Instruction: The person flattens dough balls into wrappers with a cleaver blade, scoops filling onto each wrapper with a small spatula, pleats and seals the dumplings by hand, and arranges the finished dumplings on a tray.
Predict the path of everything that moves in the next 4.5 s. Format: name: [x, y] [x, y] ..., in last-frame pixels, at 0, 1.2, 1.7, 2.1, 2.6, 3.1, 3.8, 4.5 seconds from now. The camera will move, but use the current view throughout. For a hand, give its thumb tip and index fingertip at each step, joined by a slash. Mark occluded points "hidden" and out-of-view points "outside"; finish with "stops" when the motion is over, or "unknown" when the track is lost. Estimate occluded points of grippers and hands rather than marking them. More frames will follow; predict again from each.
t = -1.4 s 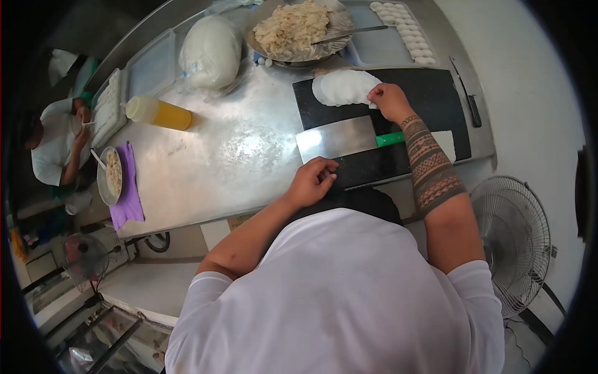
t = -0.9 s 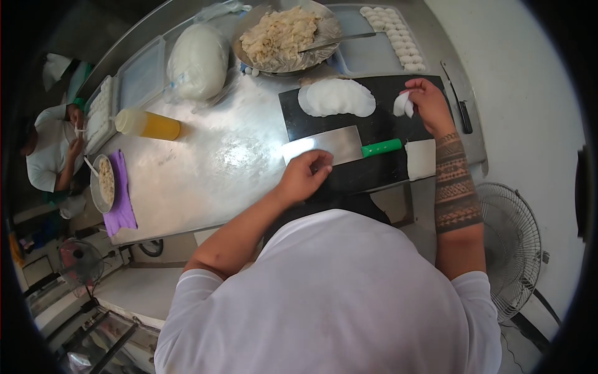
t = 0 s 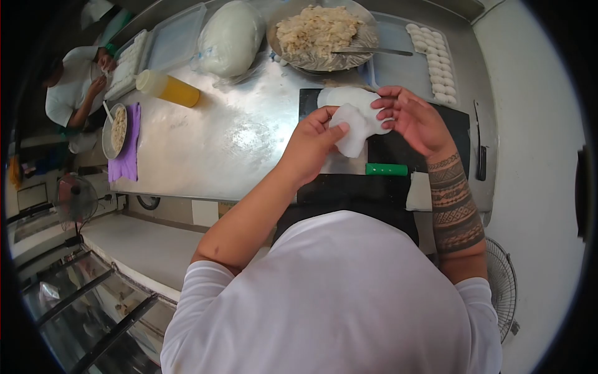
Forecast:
round white dumpling wrapper: [349, 129] [260, 73] [304, 88] [297, 88] [298, 88] [302, 84] [288, 85] [256, 96]
small metal spatula: [374, 51] [357, 42] [342, 73] [359, 51] [349, 53] [346, 63] [312, 71] [354, 51]
left hand: [344, 121]/[350, 112] [265, 74]/[269, 61] [286, 74]/[304, 75] [283, 74]/[296, 75] [286, 76]/[298, 77] [287, 71]/[301, 71] [265, 70]/[286, 67] [230, 80]/[256, 73]
right hand: [397, 100]/[381, 94] [374, 47]/[364, 43] [371, 75]/[358, 73] [375, 53]/[366, 50] [360, 53]/[353, 52] [368, 66]/[358, 62] [365, 89]/[337, 75] [377, 61]/[372, 49]

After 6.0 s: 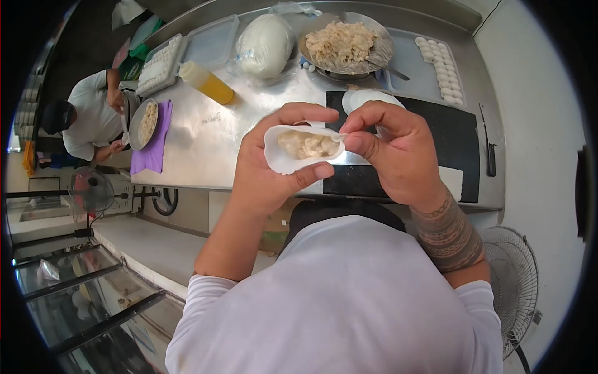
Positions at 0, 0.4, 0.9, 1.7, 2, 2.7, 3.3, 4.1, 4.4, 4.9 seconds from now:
round white dumpling wrapper: [304, 148] [344, 174] [368, 199] [349, 165] [325, 138] [297, 105] [351, 99] [430, 96] [430, 65] [430, 61]
left hand: [334, 169]/[322, 113] [369, 189]/[358, 155] [386, 212]/[372, 186] [353, 169]/[344, 144] [320, 146]/[314, 122] [284, 110]/[283, 94] [331, 82]/[345, 75] [434, 103]/[432, 89] [434, 70]/[431, 61] [433, 67]/[427, 48]
right hand: [342, 142]/[345, 135] [381, 169]/[383, 161] [400, 197]/[401, 192] [371, 159]/[371, 151] [338, 127]/[337, 120] [302, 96]/[304, 91] [364, 94]/[364, 90] [458, 140]/[478, 128] [458, 139]/[474, 129] [458, 139]/[473, 129]

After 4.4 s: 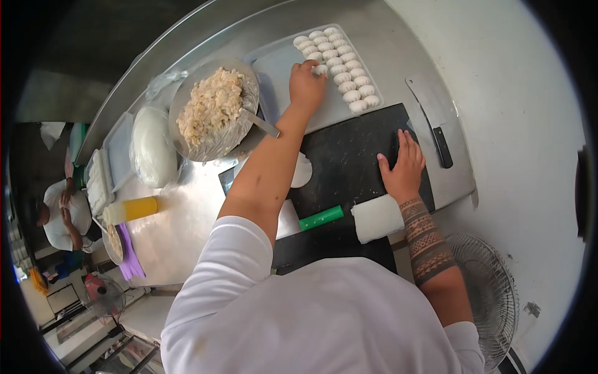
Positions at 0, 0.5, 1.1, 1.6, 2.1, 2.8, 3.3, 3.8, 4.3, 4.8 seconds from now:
round white dumpling wrapper: hidden hidden hidden [282, 170] [281, 165] [233, 204] [151, 207] [173, 198] [202, 175] [203, 180]
small metal spatula: [261, 123] [261, 123] [261, 123] [261, 123] [261, 123] [261, 123] [220, 114] [230, 125] [227, 141] [222, 156]
left hand: [325, 76]/[317, 65] [325, 70]/[308, 50] [309, 205]/[308, 190] [256, 259]/[255, 249] [232, 259]/[229, 251] [222, 200]/[232, 184] [145, 204]/[150, 196] [166, 194]/[174, 186] [186, 170]/[198, 163] [184, 177]/[198, 168]
right hand: [383, 155]/[402, 131] [383, 155]/[400, 132] [384, 152]/[397, 135] [276, 183]/[287, 180] [290, 159]/[293, 153] [225, 145]/[229, 135] [231, 121]/[229, 115] [240, 124]/[236, 121] [242, 142]/[234, 139] [243, 152]/[231, 148]

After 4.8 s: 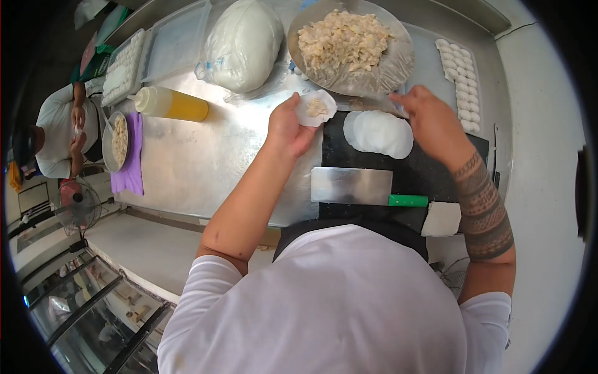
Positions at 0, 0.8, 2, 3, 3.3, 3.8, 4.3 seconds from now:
round white dumpling wrapper: [316, 108] [334, 114] [337, 117] [288, 146] [252, 201] [212, 269] [227, 293]
small metal spatula: [374, 99] [368, 107] [384, 94] [408, 91] stops
left hand: [295, 94]/[313, 93] [313, 93]/[333, 94] [322, 96]/[337, 98] [240, 129]/[290, 117] [254, 234]/[264, 186] [229, 288]/[212, 235] [260, 304]/[229, 274]
right hand: [411, 112]/[394, 99] [409, 122]/[392, 112] [425, 104]/[408, 95] [333, 158]/[327, 143] [284, 205]/[287, 194] [249, 292]/[247, 266] [253, 291]/[253, 283]

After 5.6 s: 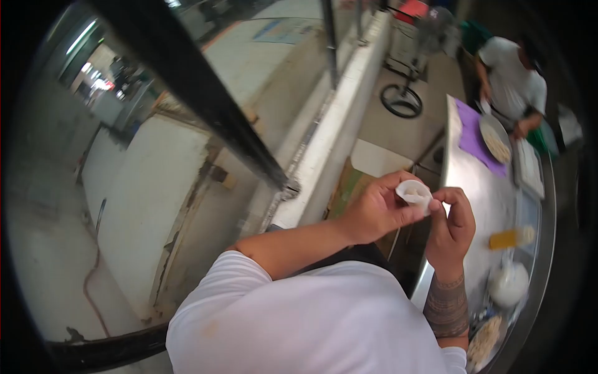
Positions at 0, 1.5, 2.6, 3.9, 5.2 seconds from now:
round white dumpling wrapper: [415, 195] [444, 201] [467, 337] outside outside
left hand: [419, 213]/[424, 189] [442, 207]/[439, 193] [472, 338]/[474, 333] outside outside
right hand: [434, 201]/[436, 203] [457, 203]/[454, 199] [475, 339]/[478, 335] outside outside

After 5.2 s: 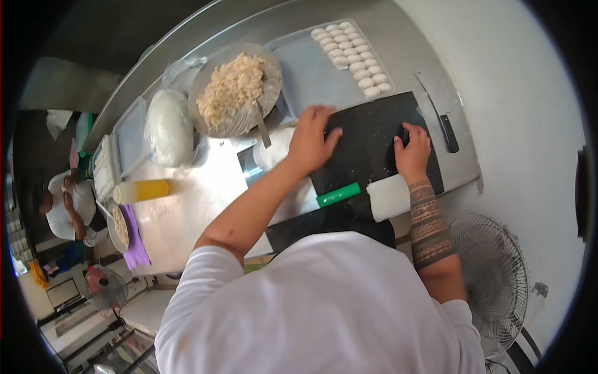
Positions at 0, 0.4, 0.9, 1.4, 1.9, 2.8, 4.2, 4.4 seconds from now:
round white dumpling wrapper: hidden [301, 140] [301, 140] [296, 140] [320, 131] [181, 181] [219, 147] [218, 145]
small metal spatula: [262, 124] [262, 124] [262, 124] [262, 124] [262, 124] [216, 114] [201, 148] [199, 127]
left hand: [337, 132]/[334, 109] [278, 231]/[277, 222] [244, 245]/[243, 237] [259, 239]/[258, 230] [271, 202]/[268, 192] [163, 186]/[166, 175] [193, 147]/[205, 139] [194, 142]/[205, 137]
right hand: [397, 137]/[403, 124] [295, 157]/[301, 153] [291, 154]/[299, 150] [286, 155]/[295, 151] [318, 126]/[313, 115] [247, 109]/[245, 101] [249, 139]/[236, 133] [238, 121]/[227, 117]

